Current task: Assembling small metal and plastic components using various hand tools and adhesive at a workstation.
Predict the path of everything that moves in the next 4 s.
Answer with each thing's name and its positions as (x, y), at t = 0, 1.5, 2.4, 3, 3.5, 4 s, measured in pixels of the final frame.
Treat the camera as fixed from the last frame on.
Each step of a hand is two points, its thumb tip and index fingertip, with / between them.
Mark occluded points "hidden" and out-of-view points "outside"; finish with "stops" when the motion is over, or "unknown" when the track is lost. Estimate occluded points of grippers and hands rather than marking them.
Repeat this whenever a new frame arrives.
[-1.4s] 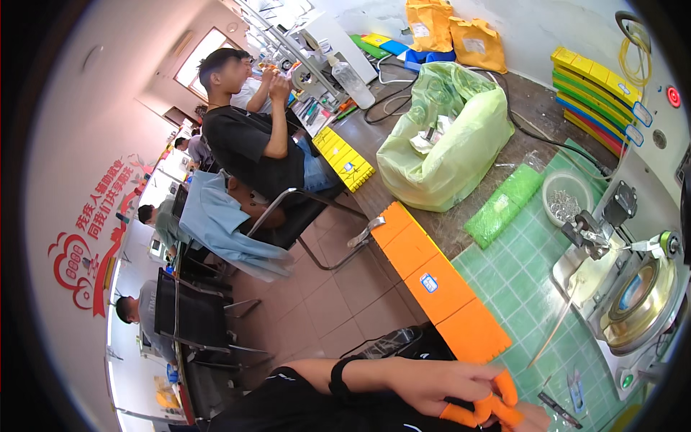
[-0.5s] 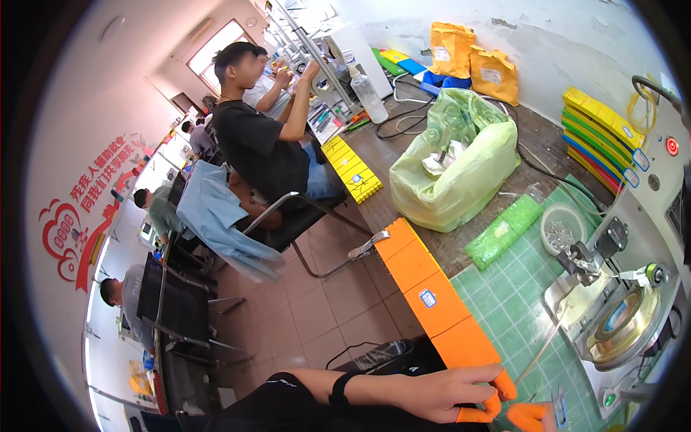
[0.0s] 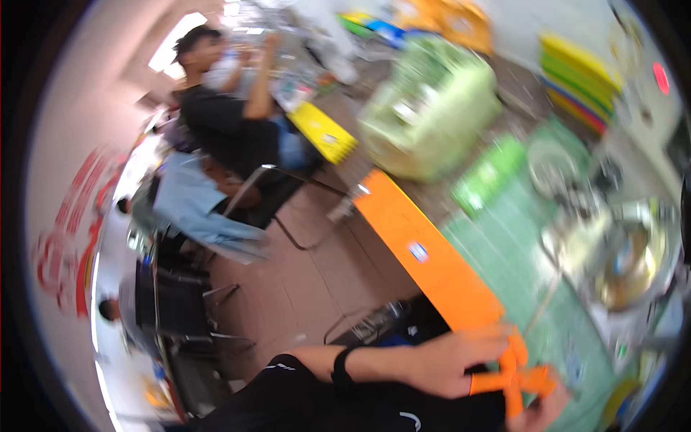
left hand: (504, 384)/(503, 377) (500, 384)/(504, 367) (499, 378)/(491, 364) (495, 362)/(511, 343) (490, 352)/(498, 340) (390, 305)/(393, 283)
right hand: (503, 382)/(527, 370) (507, 381)/(522, 370) (508, 378)/(519, 371) (505, 367)/(516, 361) (505, 355)/(512, 354) (424, 306)/(424, 299)

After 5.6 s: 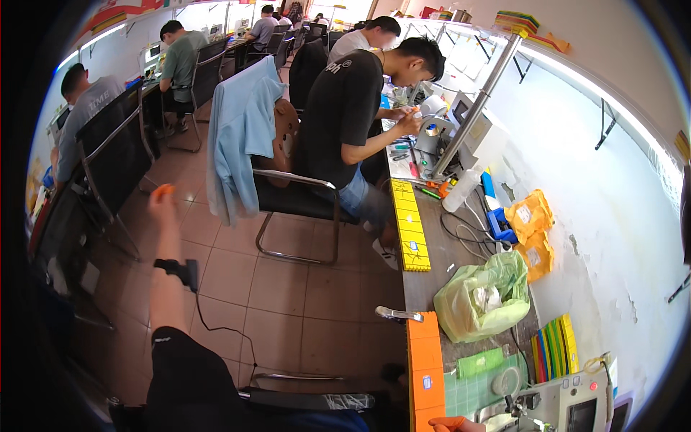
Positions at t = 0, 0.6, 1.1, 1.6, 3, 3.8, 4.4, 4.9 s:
left hand: (171, 191)/(168, 185) (129, 147)/(126, 146) (141, 111)/(141, 103) (380, 360)/(397, 360) (395, 382)/(405, 378) (391, 386)/(395, 381) (385, 391)/(394, 386) (388, 384)/(399, 378)
right hand: (438, 427)/(436, 421) (438, 428)/(446, 415) outside/(446, 420) outside/(443, 412) outside/(440, 413) outside/(442, 413) stops

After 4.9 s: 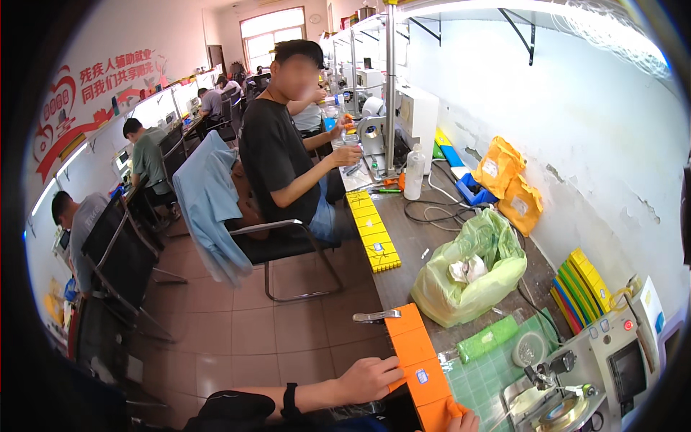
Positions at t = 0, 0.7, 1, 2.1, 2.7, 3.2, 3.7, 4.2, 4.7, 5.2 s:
left hand: (391, 385)/(399, 377) (392, 390)/(395, 384) (399, 388)/(395, 381) (401, 384)/(403, 379) (401, 382)/(402, 376) (398, 385)/(401, 379) (403, 387)/(400, 382) (426, 416)/(439, 408) (426, 414)/(463, 397) (428, 415)/(462, 397)
right hand: outside/(454, 402) outside/(455, 402) outside/(455, 402) (423, 431)/(455, 401) (422, 431)/(455, 401) (423, 431)/(456, 402) (426, 430)/(456, 402) outside/(459, 403) outside/(465, 402) outside/(466, 400)

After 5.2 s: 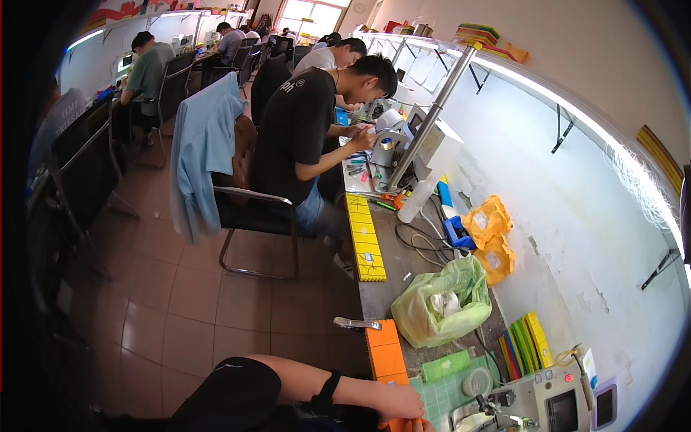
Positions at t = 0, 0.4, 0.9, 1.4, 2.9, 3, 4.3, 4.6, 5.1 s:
left hand: (376, 423)/(409, 413) (373, 423)/(410, 412) (370, 422)/(407, 417) (368, 423)/(403, 417) (475, 377)/(483, 377) (473, 377)/(481, 377) (468, 382)/(471, 384) (468, 380)/(476, 382) (471, 387)/(476, 388)
right hand: outside/(419, 415) outside/(418, 416) outside/(407, 428) outside/(404, 428) outside outside outside outside outside

